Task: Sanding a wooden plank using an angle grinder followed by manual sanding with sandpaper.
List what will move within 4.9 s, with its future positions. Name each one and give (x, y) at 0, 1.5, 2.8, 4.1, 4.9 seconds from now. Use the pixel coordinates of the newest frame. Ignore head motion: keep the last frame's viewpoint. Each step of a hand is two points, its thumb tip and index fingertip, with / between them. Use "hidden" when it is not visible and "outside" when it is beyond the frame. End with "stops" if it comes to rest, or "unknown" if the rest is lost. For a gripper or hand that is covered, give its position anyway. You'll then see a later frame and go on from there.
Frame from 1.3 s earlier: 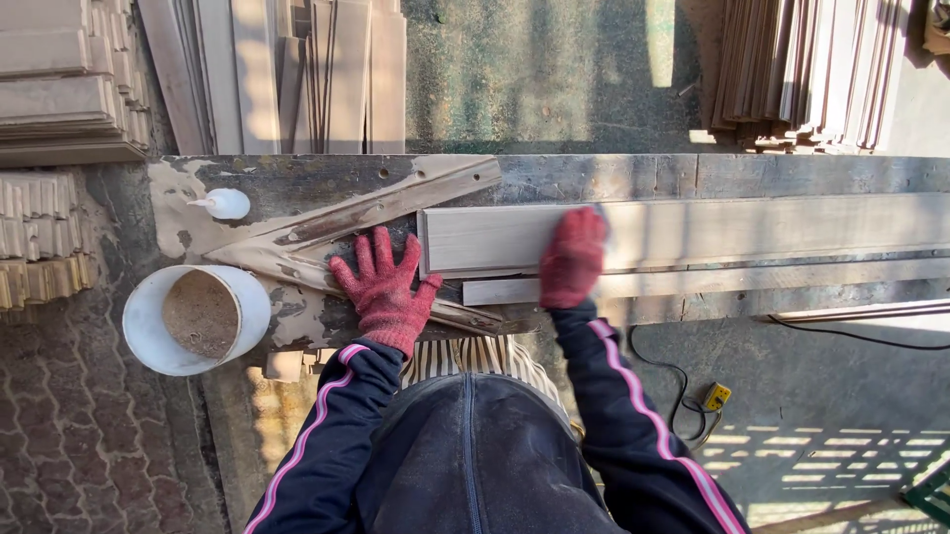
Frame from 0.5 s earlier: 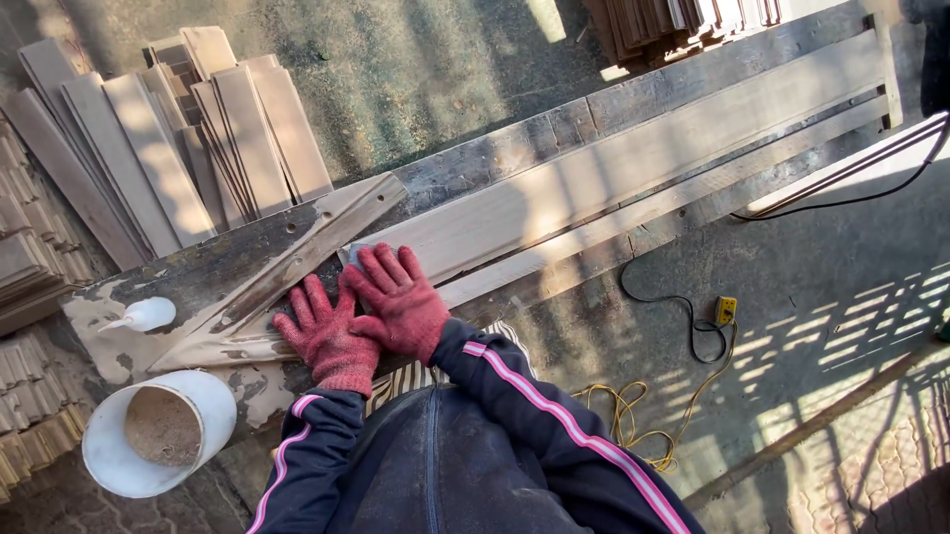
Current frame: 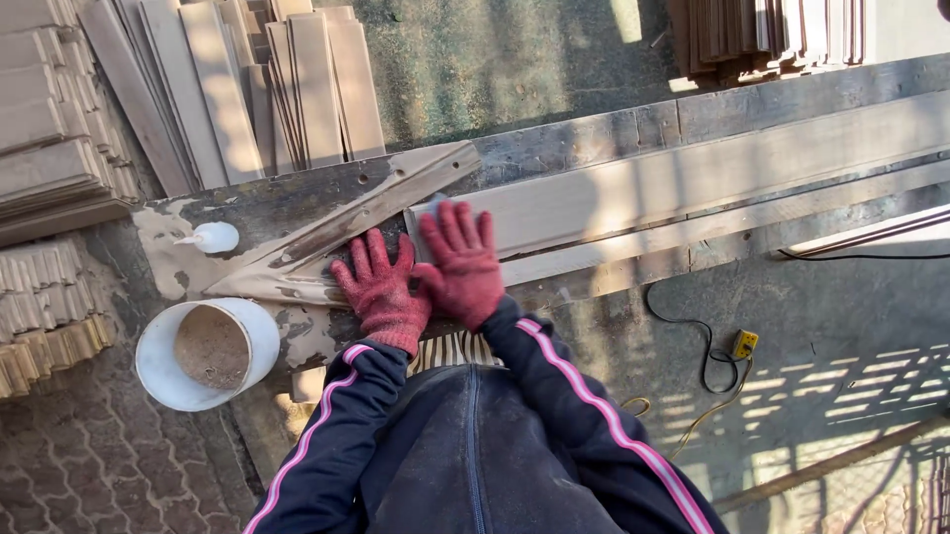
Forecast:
small grey sandpaper piece: (438, 214) (539, 212) (420, 196) hidden (612, 180)
right hand: (419, 266)/(432, 212) (499, 260)/(515, 215) (401, 259)/(406, 209) (393, 259)/(398, 209) (574, 195)/(605, 164)

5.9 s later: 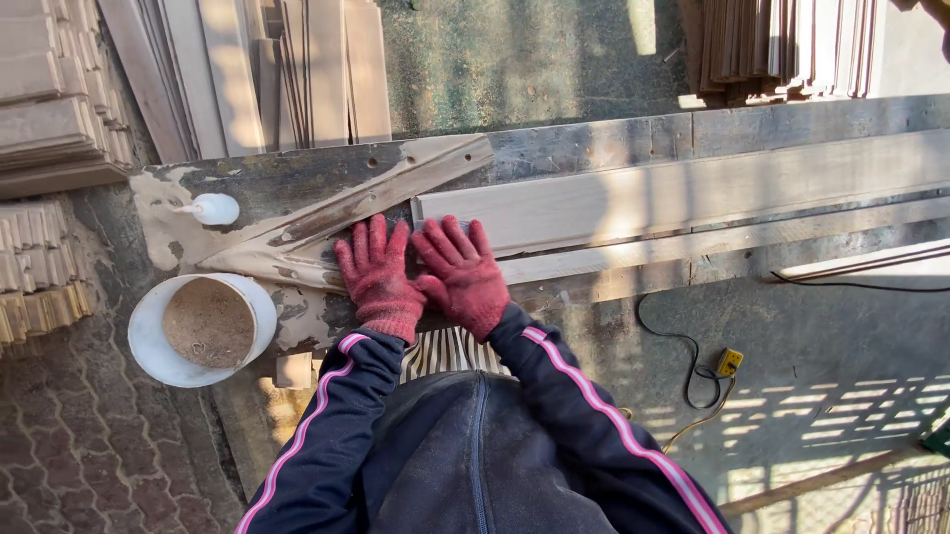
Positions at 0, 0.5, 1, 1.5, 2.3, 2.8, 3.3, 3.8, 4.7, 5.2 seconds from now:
small grey sandpaper piece: hidden hidden (802, 167) hidden hidden hidden (628, 211) (734, 187) hidden hidden
left hand: (433, 268)/(399, 224) (449, 271)/(405, 228) (497, 248)/(421, 229) (499, 243)/(422, 222) (492, 249)/(419, 222) (492, 251)/(420, 221) (494, 251)/(419, 222) (492, 253)/(421, 228) (480, 255)/(424, 234) (489, 251)/(415, 223)
right hand: (419, 279)/(421, 230) (544, 234)/(569, 183) (764, 176)/(793, 154) (602, 216)/(618, 163) (636, 225)/(647, 182) (552, 279)/(546, 221) (590, 274)/(603, 209) (671, 227)/(704, 185) (569, 253)/(572, 195) (649, 198)/(683, 152)

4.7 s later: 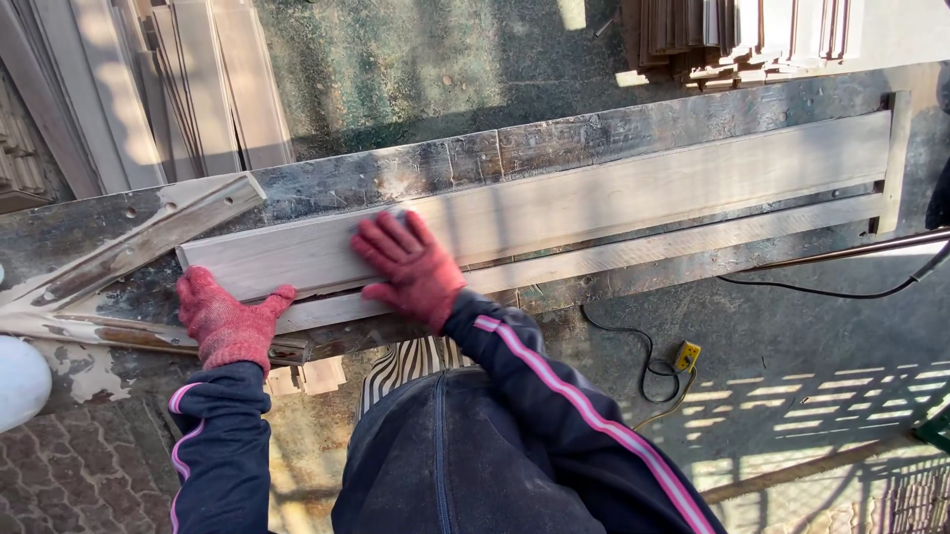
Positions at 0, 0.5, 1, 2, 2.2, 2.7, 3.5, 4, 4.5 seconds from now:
small grey sandpaper piece: hidden hidden hidden hidden (443, 213) (359, 245) (416, 241) (312, 254) (516, 221)
left hand: (287, 293)/(205, 277) (288, 290)/(195, 266) (268, 291)/(202, 256) (255, 296)/(195, 263) (253, 297)/(197, 267) (255, 300)/(192, 267) (251, 295)/(193, 266) stops
right hand: (373, 292)/(367, 229) (473, 226)/(514, 168) (469, 233)/(484, 184) (306, 297)/(314, 239) (419, 255)/(424, 209) (338, 307)/(335, 251) (398, 307)/(399, 252) (290, 341)/(283, 280) (455, 256)/(479, 210)

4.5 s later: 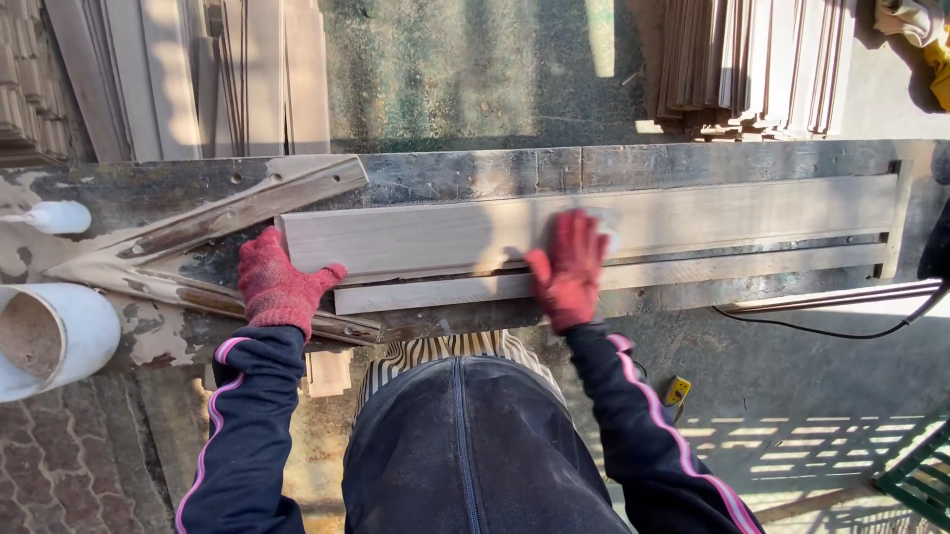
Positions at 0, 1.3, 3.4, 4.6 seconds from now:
small grey sandpaper piece: (591, 228) (594, 197) (613, 227) (582, 224)
right hand: (527, 256)/(556, 216) (587, 227)/(591, 220) (589, 248)/(591, 253) (536, 274)/(570, 232)

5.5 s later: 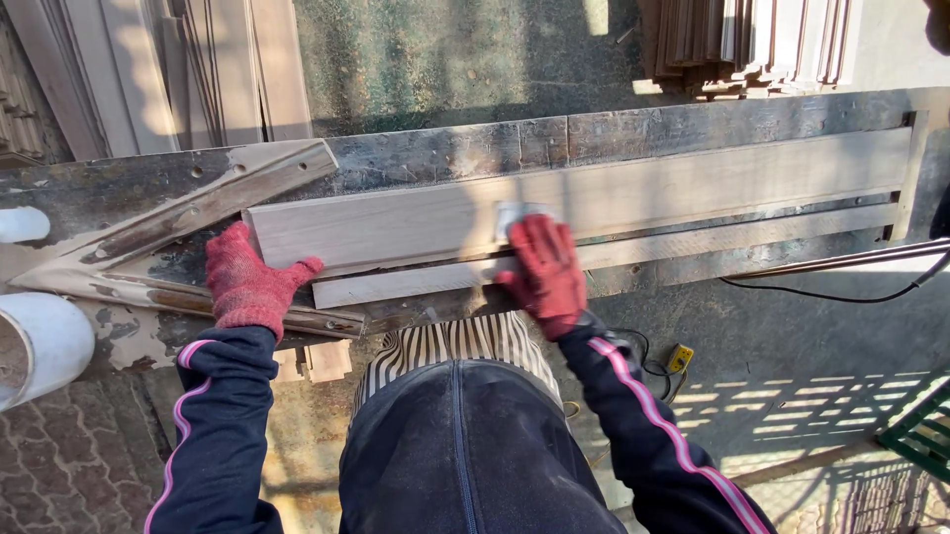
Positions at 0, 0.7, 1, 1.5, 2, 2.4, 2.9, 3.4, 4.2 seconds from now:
wide pale wooden plank: (582, 200) (582, 200) (582, 200) (582, 200) (582, 200) (582, 200) (582, 200) (575, 215) (505, 440)
small grey sandpaper piece: (520, 223) (620, 178) (407, 204) (625, 171) (494, 175) (317, 207) (343, 229) (589, 222) hidden
left hand: (314, 266)/(245, 227) (317, 269)/(250, 230) (314, 268)/(249, 230) (318, 267)/(252, 231) (315, 267)/(248, 228) (311, 266)/(250, 227) (315, 267)/(248, 227) (272, 231)/(249, 238) outside/(126, 250)
right hand: (489, 283)/(504, 226) (576, 220)/(602, 185) (385, 272)/(404, 205) (569, 195)/(605, 173) (453, 226)/(472, 182) (327, 264)/(318, 222) (355, 275)/(349, 235) (558, 243)/(593, 208) (287, 377)/(303, 282)

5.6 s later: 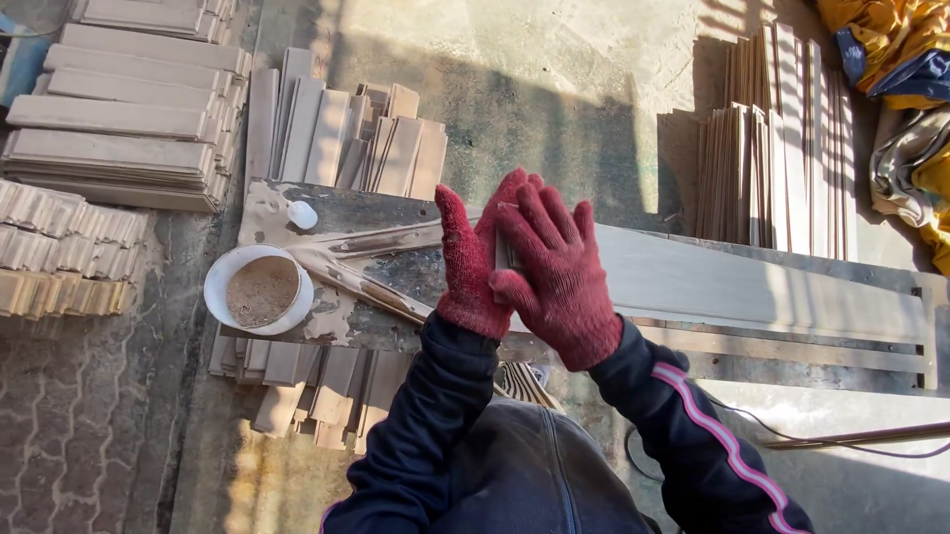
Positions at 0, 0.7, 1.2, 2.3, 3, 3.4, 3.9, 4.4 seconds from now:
wide pale wooden plank: (735, 288) (766, 295) (762, 289) (878, 275) outside (885, 325) (866, 316) (812, 310)
left hand: (434, 193)/(517, 172) (427, 233)/(482, 199) (431, 223)/(496, 187) (454, 226)/(512, 194) (683, 323)/(627, 280) (627, 305)/(578, 297) (623, 305)/(575, 300) (567, 334)/(571, 282)
right hand: (485, 298)/(496, 223) (481, 280)/(493, 230) (515, 297)/(530, 239) (515, 372)/(500, 272) (715, 362)/(755, 292) (840, 322)/(862, 294) (829, 320)/(836, 282) (820, 332)/(837, 300)

